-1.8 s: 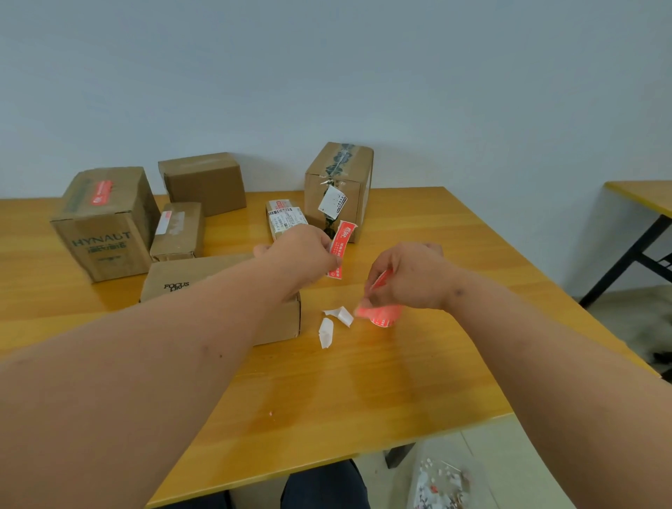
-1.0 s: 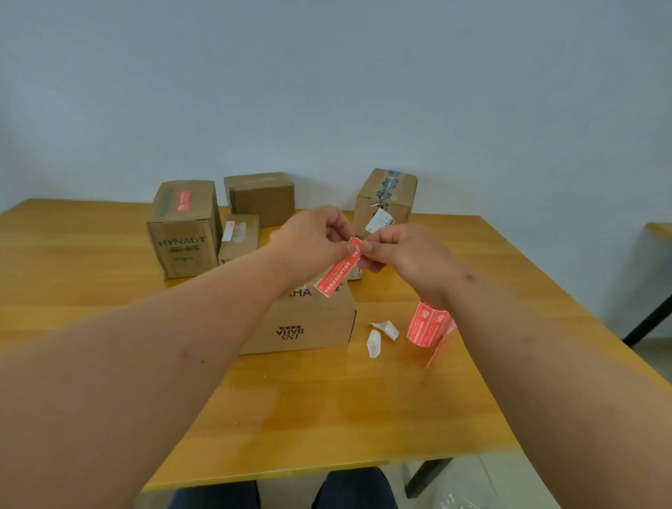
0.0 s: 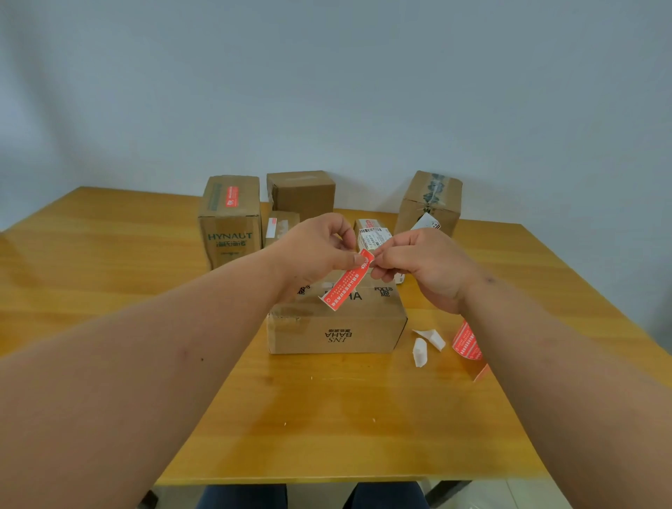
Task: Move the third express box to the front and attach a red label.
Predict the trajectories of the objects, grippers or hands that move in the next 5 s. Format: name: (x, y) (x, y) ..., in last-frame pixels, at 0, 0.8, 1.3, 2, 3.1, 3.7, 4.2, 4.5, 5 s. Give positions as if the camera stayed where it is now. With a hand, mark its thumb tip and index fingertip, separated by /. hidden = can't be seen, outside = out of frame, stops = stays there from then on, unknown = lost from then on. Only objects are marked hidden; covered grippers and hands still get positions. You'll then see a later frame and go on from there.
red label sticker: (348, 280) (347, 282) (345, 257) (351, 254) (347, 274) (345, 281) (347, 279) (346, 286) (344, 289)
white backing paper scrap: hidden hidden (439, 320) hidden (415, 313) stops
left hand: (365, 260)/(354, 250) (367, 253)/(362, 257) (336, 230)/(340, 232) (317, 232)/(340, 223) (341, 272)/(320, 267) (331, 285)/(326, 280) (322, 282)/(323, 283) (322, 288)/(326, 281) (320, 289)/(324, 284)
right hand: (374, 260)/(366, 266) (362, 256)/(365, 264) (451, 295)/(455, 302) (345, 267)/(364, 257) (359, 273)/(356, 264) (359, 274)/(357, 274) (366, 272)/(364, 274) stops

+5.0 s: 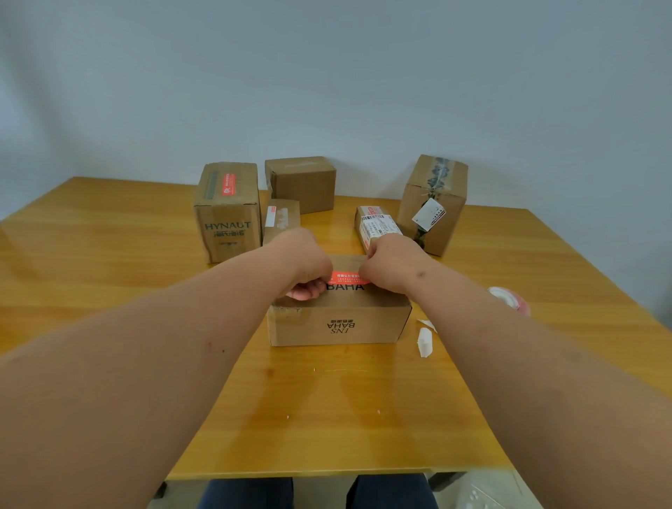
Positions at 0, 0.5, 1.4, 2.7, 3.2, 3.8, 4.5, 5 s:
BAHA cardboard box: (340, 305) (340, 305) (340, 305) (336, 307) (338, 288) (333, 276) (428, 308) (428, 308)
roll of red labels: (508, 299) (508, 299) (508, 299) (508, 299) (508, 299) (508, 299) (508, 299) (515, 332)
left hand: (321, 278)/(325, 274) (323, 270)/(320, 269) (338, 274)/(309, 254) (323, 304)/(337, 256) (314, 240)/(281, 240) (296, 222)/(280, 246) (396, 237)/(394, 210) (441, 261)/(450, 246)
right hand: (367, 265)/(368, 263) (366, 260)/(376, 257) (354, 268)/(370, 258) (366, 314)/(367, 253) (369, 246)/(381, 239) (368, 239)/(394, 247) (519, 266)/(496, 254) (492, 323)/(478, 301)

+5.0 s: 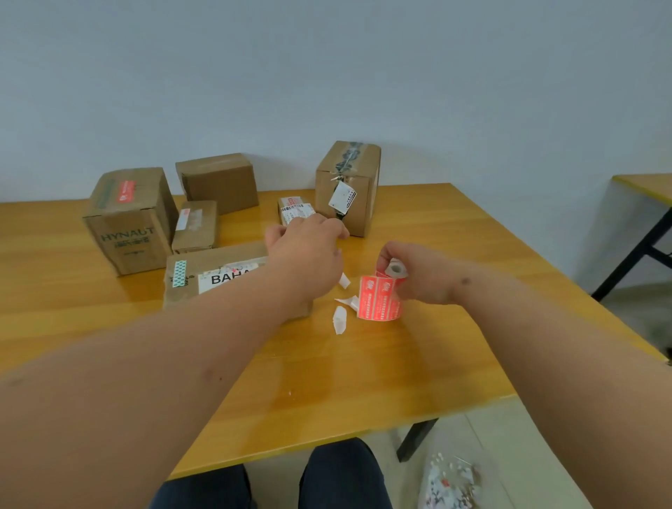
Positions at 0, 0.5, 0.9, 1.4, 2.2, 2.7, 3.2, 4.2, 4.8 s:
roll of red labels: (384, 294) (364, 296) (365, 295) (364, 299) stops
left hand: (337, 239)/(348, 224) (348, 271)/(349, 268) (355, 255)/(345, 269) (352, 253)/(351, 269) (349, 262)/(353, 273) (352, 264)/(349, 277) (352, 260)/(342, 272) (346, 261)/(339, 269) (351, 265)/(346, 269)
right hand: (395, 291)/(378, 272) (366, 286)/(365, 267) (357, 271)/(360, 268) (353, 271)/(354, 271) (348, 269)/(357, 272) (349, 275)/(359, 273) (347, 273)/(363, 272) (344, 276)/(359, 272) (341, 288)/(348, 277)

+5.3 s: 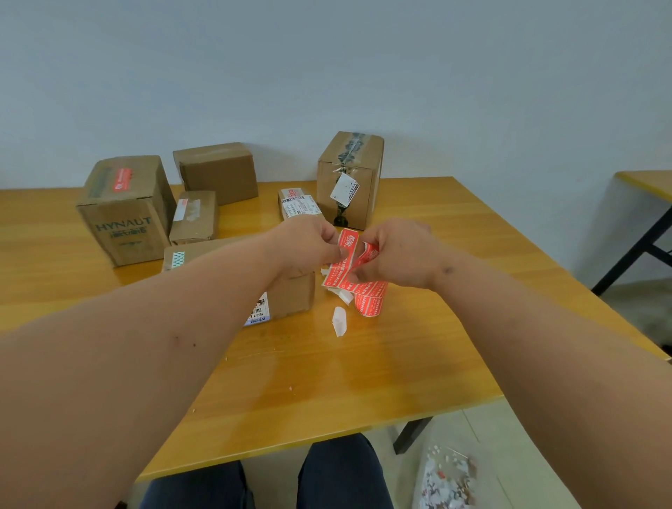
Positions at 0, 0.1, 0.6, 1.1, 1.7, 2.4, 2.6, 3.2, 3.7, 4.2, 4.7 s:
red label sticker: (341, 259) (342, 259) (344, 258) (335, 251) (329, 241) (298, 252) (286, 261) (266, 260) stops
left hand: (351, 249)/(340, 258) (352, 249)/(343, 256) (355, 262)/(340, 271) (343, 252)/(322, 260) (343, 245)/(328, 258) (303, 220)/(290, 223) (289, 228)/(279, 234) (262, 240)/(259, 240) (255, 243)/(252, 243) (257, 244)/(256, 241) (250, 236)/(256, 237)
right hand: (345, 270)/(352, 267) (347, 275)/(354, 271) (347, 273)/(348, 269) (343, 274)/(353, 270) (335, 226)/(347, 239) (296, 217)/(314, 234) (284, 223)/(294, 237) (254, 232)/(267, 236) (250, 238)/(262, 243) (249, 235)/(261, 239) (252, 224)/(261, 239)

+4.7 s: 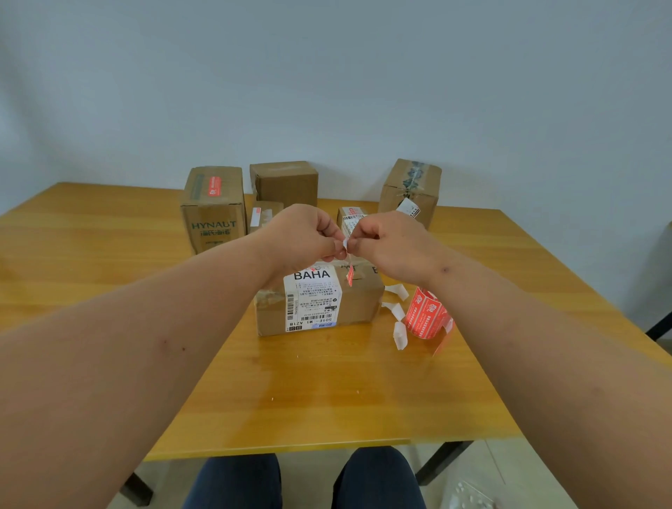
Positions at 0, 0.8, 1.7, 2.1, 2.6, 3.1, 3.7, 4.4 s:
red label sticker: (350, 268) (352, 269) (353, 269) (354, 270) (354, 271) (351, 251) (365, 228) (344, 231)
left hand: (338, 247)/(344, 249) (350, 255)/(347, 253) (350, 249)/(347, 251) (352, 250)/(348, 255) (349, 255)/(347, 257) (340, 234)/(344, 234) (347, 258)/(346, 261) (346, 253)/(345, 255)
right hand: (344, 237)/(352, 251) (353, 239)/(357, 255) (351, 240)/(351, 253) (347, 241)/(355, 257) (346, 242)/(354, 256) (351, 245)/(361, 255) (367, 231)/(364, 235) (352, 243)/(351, 247)

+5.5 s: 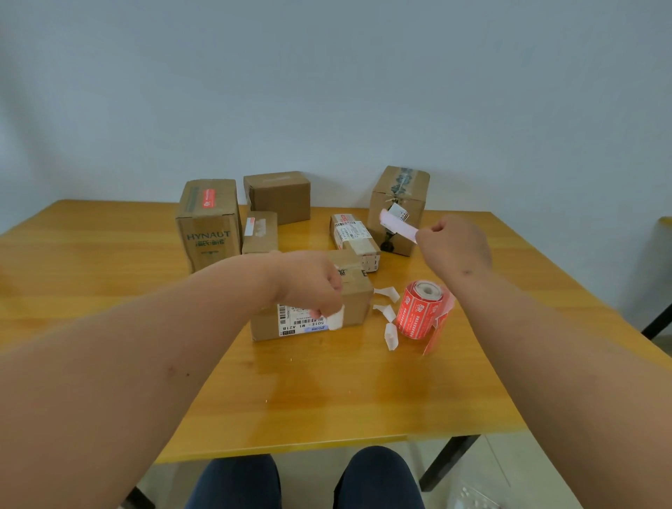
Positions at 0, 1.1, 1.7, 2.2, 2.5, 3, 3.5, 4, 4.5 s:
red label sticker: (399, 226) (326, 241) (318, 252) (312, 258) (312, 263) (318, 270) stops
white backing paper scrap: (335, 319) (342, 341) stops
left hand: (327, 306)/(323, 306) (299, 241)/(299, 241) (300, 242)/(306, 241) (306, 253)/(293, 260) (294, 266)/(289, 262) (306, 266)/(299, 267) (300, 271)/(294, 268) stops
right hand: (422, 233)/(420, 241) (349, 231)/(342, 241) (335, 251)/(335, 248) (322, 247)/(325, 250) (321, 254)/(321, 253) (335, 254)/(332, 254) (336, 259)/(336, 255) (334, 258)/(336, 252) (335, 262)/(340, 257)

